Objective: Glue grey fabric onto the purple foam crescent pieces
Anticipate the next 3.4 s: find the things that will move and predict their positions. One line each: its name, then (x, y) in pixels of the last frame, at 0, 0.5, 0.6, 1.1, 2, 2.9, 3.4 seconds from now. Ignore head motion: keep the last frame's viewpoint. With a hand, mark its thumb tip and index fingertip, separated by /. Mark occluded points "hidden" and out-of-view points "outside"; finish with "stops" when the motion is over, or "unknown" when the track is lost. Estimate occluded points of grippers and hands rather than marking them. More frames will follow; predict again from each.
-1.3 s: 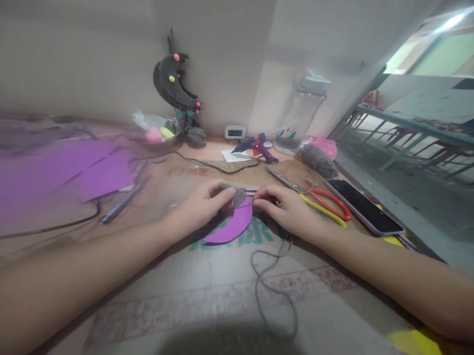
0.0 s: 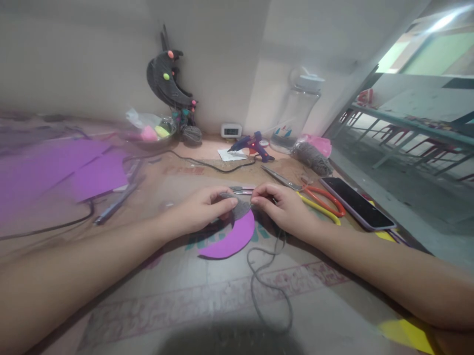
purple foam crescent with grey-wrapped tip: (241, 230) (244, 218) (244, 213) (249, 215) (255, 225) (255, 224) (256, 216)
left hand: (239, 201)/(236, 209) (236, 190)/(228, 203) (234, 187)/(227, 200) (236, 190)/(228, 203) (240, 199)/(236, 212) (239, 202)/(237, 212) (238, 195)/(232, 208)
right hand: (253, 199)/(253, 202) (265, 185)/(263, 178) (264, 186)/(262, 189) (254, 195)/(257, 206) (247, 204)/(248, 208) (247, 204)/(251, 209) (261, 181)/(251, 188)

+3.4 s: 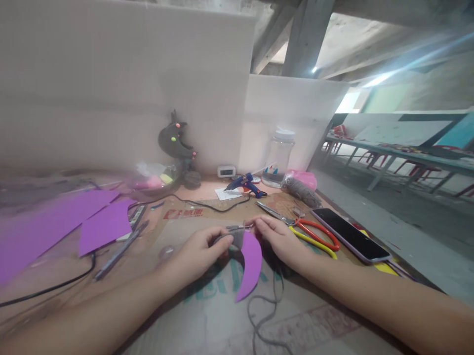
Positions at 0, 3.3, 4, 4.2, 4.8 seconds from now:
purple foam crescent with grey-wrapped tip: (252, 257) (248, 257) (243, 249) stops
left hand: (234, 236)/(229, 250) (232, 234)/(225, 250) (226, 229)/(226, 240) (226, 228)/(223, 240) (227, 228)/(227, 238)
right hand: (253, 221)/(245, 227) (295, 306)/(286, 301) (245, 238)/(251, 242) (250, 233)/(253, 234) (265, 196)/(263, 189)

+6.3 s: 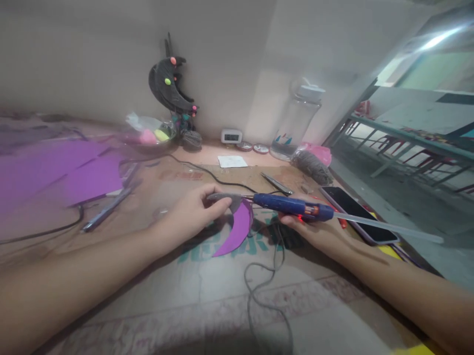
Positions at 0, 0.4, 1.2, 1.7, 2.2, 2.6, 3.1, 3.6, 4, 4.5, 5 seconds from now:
blue hot glue gun: (295, 207) (295, 208) (294, 208) (293, 208) (297, 200) (282, 167) (249, 149) stops
right hand: (277, 216)/(284, 216) (276, 215)/(279, 213) (274, 216)/(279, 214) (275, 216)/(282, 216) (281, 204)/(283, 208) (274, 175)/(275, 164) (248, 156)/(250, 157) (257, 192)/(253, 179) (246, 223)/(240, 212) (252, 209)/(246, 201) (253, 215)/(249, 198)

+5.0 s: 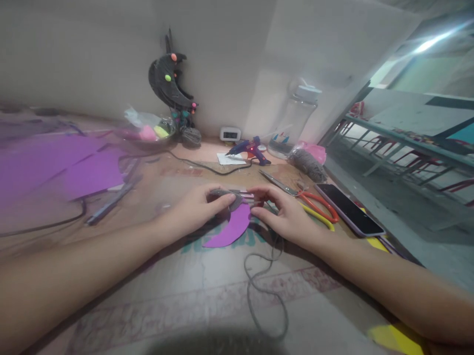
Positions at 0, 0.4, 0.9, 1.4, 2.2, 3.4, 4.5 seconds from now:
purple foam crescent with grey-wrapped tip: (238, 222) (238, 225) (239, 229) (238, 228) (239, 227) (241, 234) (241, 234)
left hand: (238, 195)/(232, 206) (239, 199)/(232, 209) (240, 204)/(233, 213) (240, 201)/(232, 211) (240, 202)/(232, 212) (243, 209)/(237, 217) (243, 208)/(235, 218)
right hand: (252, 209)/(249, 193) (255, 203)/(255, 207) (258, 202)/(254, 210) (253, 209)/(252, 198) (253, 206)/(254, 210) (253, 208)/(247, 204) (256, 200)/(244, 197)

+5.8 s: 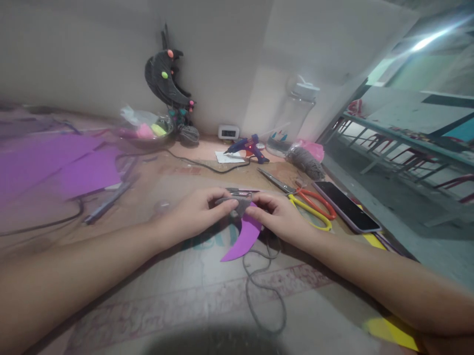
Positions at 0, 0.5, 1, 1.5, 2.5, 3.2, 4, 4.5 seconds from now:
purple foam crescent with grey-wrapped tip: (250, 228) (249, 228) (247, 226) (244, 226) (248, 211) (259, 217) (262, 209) (259, 208)
small metal thread snips: hidden hidden hidden hidden (270, 184) (269, 185) (276, 181) (274, 205)
left hand: (237, 202)/(234, 213) (234, 194)/(227, 216) (236, 202)/(234, 209) (232, 195)/(222, 212) (226, 186)/(223, 207) (239, 208)/(234, 222) (236, 199)/(229, 213) (236, 199)/(232, 212)
right hand: (245, 209)/(244, 212) (245, 208)/(250, 218) (245, 209)/(256, 223) (256, 188)/(253, 180) (256, 194)/(262, 199) (253, 197)/(260, 209) (259, 189)/(264, 198) (265, 208)/(253, 194)

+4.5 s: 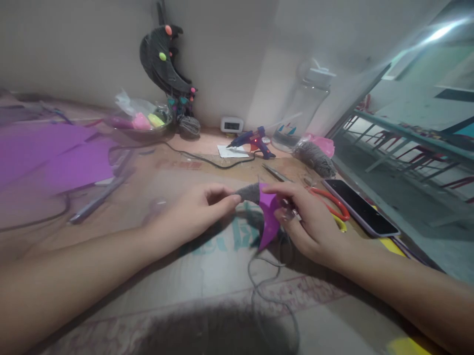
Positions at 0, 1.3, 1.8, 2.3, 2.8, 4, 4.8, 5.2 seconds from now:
purple foam crescent with grey-wrapped tip: (269, 209) (268, 221) (272, 222) (273, 220) (270, 221) (265, 215) (272, 216) (275, 216)
small metal thread snips: (287, 207) (259, 200) (259, 198) (263, 201) (261, 201) (287, 195) (292, 193) (293, 192)
right hand: (277, 209)/(262, 193) (267, 204)/(254, 195) (265, 205)/(254, 194) (267, 208)/(257, 194) (266, 208)/(256, 196) (268, 194)/(274, 207) (272, 190)/(277, 205) (272, 189)/(277, 204)

